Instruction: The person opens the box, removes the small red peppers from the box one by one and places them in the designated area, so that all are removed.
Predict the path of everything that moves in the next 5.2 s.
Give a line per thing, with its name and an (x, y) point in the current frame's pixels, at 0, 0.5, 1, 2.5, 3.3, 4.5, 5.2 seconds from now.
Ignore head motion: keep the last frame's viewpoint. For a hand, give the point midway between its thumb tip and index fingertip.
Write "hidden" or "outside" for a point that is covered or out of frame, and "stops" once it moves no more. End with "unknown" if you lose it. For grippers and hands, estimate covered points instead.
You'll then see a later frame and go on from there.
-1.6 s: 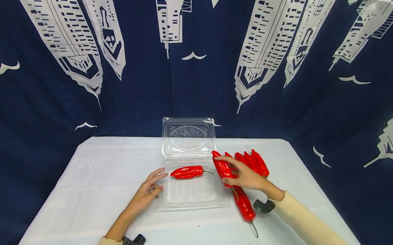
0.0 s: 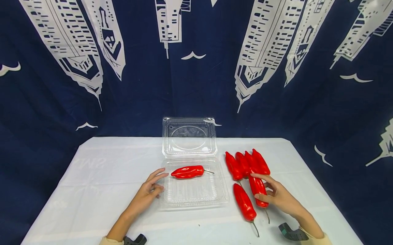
red pepper: (258, 190) (258, 194) (258, 197) (255, 198) stops
right hand: (257, 185) (256, 189) (257, 194) (255, 194) (258, 192) (258, 181) (249, 178)

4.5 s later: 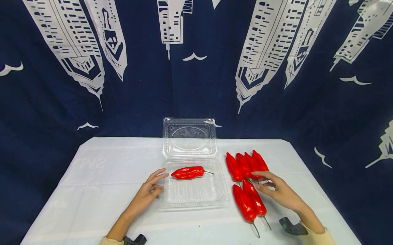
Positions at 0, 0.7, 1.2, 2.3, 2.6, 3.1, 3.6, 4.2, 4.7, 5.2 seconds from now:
right hand: (258, 182) (249, 179) (240, 177) (219, 173) (210, 172) (197, 169) (191, 171) (192, 174) (193, 177) (192, 179)

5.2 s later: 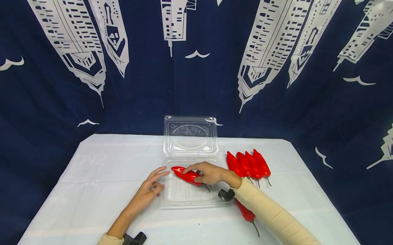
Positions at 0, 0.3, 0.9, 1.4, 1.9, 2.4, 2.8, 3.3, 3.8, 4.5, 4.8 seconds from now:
red pepper: (187, 176) (188, 176) (192, 176) (194, 173) (200, 169) (207, 164) (216, 164) (232, 169) (246, 177) (262, 186) (264, 190)
right hand: (193, 178) (194, 179) (196, 179) (198, 176) (204, 172) (211, 167) (221, 167) (236, 172) (251, 179) (265, 186) (267, 189)

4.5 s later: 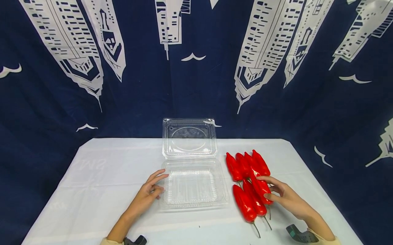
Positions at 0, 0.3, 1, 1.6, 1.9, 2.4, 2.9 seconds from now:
red pepper: (261, 186) (263, 190) (268, 196) (268, 197) (268, 198) stops
right hand: (264, 187) (266, 189) (271, 195) (271, 197) (271, 199) (269, 202) (268, 203)

